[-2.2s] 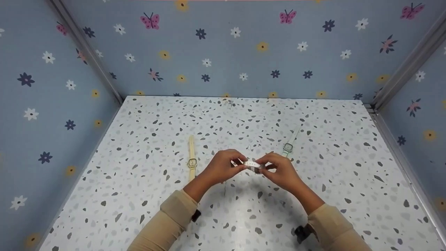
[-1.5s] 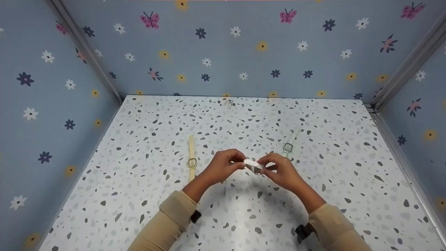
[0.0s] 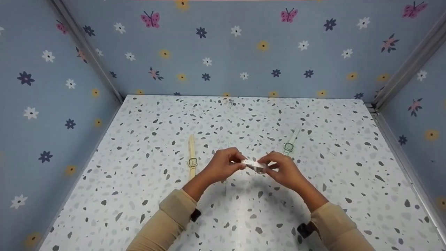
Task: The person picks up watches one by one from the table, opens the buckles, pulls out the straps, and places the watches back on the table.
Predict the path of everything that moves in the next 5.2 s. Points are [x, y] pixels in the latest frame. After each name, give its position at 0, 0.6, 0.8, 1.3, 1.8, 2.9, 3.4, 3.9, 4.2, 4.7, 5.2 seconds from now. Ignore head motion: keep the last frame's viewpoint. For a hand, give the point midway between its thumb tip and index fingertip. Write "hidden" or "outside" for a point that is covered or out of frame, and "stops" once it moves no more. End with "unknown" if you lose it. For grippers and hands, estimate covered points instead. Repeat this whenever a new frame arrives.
left hand: [241, 161] [240, 153] [240, 150] [241, 153] [241, 150] [244, 152] [244, 152] [241, 150] stops

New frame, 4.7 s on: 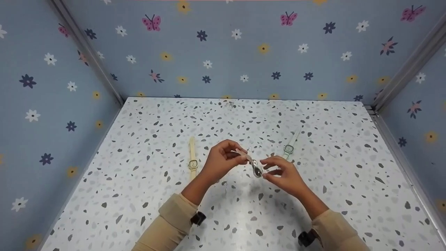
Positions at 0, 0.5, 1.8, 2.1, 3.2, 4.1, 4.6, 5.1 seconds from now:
left hand: [240, 151] [241, 152] [249, 159] [248, 159] [248, 163] [248, 164] [246, 163] [243, 162]
right hand: [256, 165] [256, 167] [255, 162] [255, 161] [252, 158] [253, 158] [256, 155] [260, 153]

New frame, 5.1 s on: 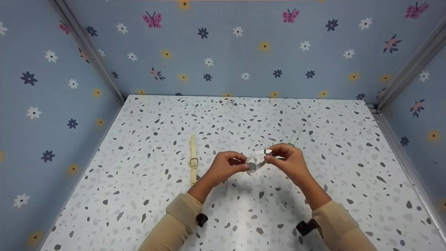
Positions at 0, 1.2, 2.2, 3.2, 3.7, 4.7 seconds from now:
white wristwatch: [254, 164] [251, 163] [251, 158] [255, 156] [253, 157] [247, 157]
left hand: [244, 160] [240, 150] [245, 144] [247, 147] [248, 152] [242, 151]
right hand: [261, 151] [263, 160] [252, 159] [253, 155] [252, 157] [254, 160]

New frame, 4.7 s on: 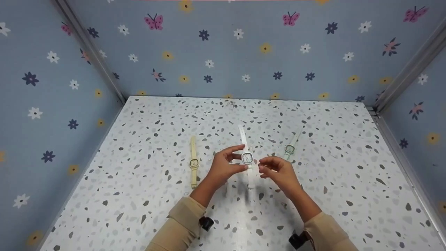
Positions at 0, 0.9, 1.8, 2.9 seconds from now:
white wristwatch: [247, 158] [237, 150] [232, 151] [233, 150]
left hand: [242, 152] [232, 145] [228, 146] [227, 148]
right hand: [254, 161] [272, 154] [276, 153] [278, 152]

